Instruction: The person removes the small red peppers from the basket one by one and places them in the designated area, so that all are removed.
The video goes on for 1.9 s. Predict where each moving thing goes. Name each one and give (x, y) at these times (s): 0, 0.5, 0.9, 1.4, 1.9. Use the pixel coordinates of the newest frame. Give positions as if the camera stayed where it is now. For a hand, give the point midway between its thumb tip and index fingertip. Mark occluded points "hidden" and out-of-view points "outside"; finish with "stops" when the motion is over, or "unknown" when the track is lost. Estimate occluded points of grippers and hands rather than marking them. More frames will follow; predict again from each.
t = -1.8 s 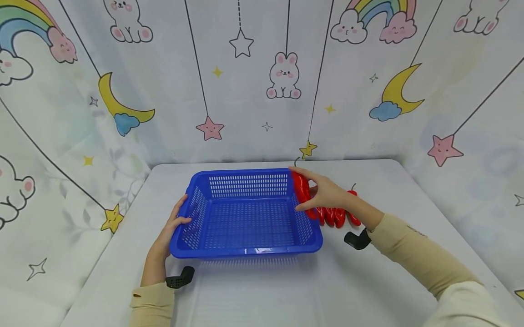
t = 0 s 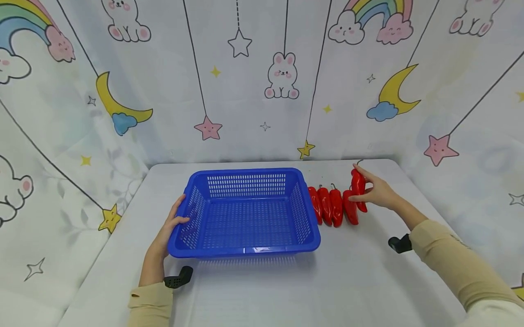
small red pepper: (358, 187) (363, 196) (364, 202) stops
right hand: (356, 182) (360, 189) (360, 196) stops

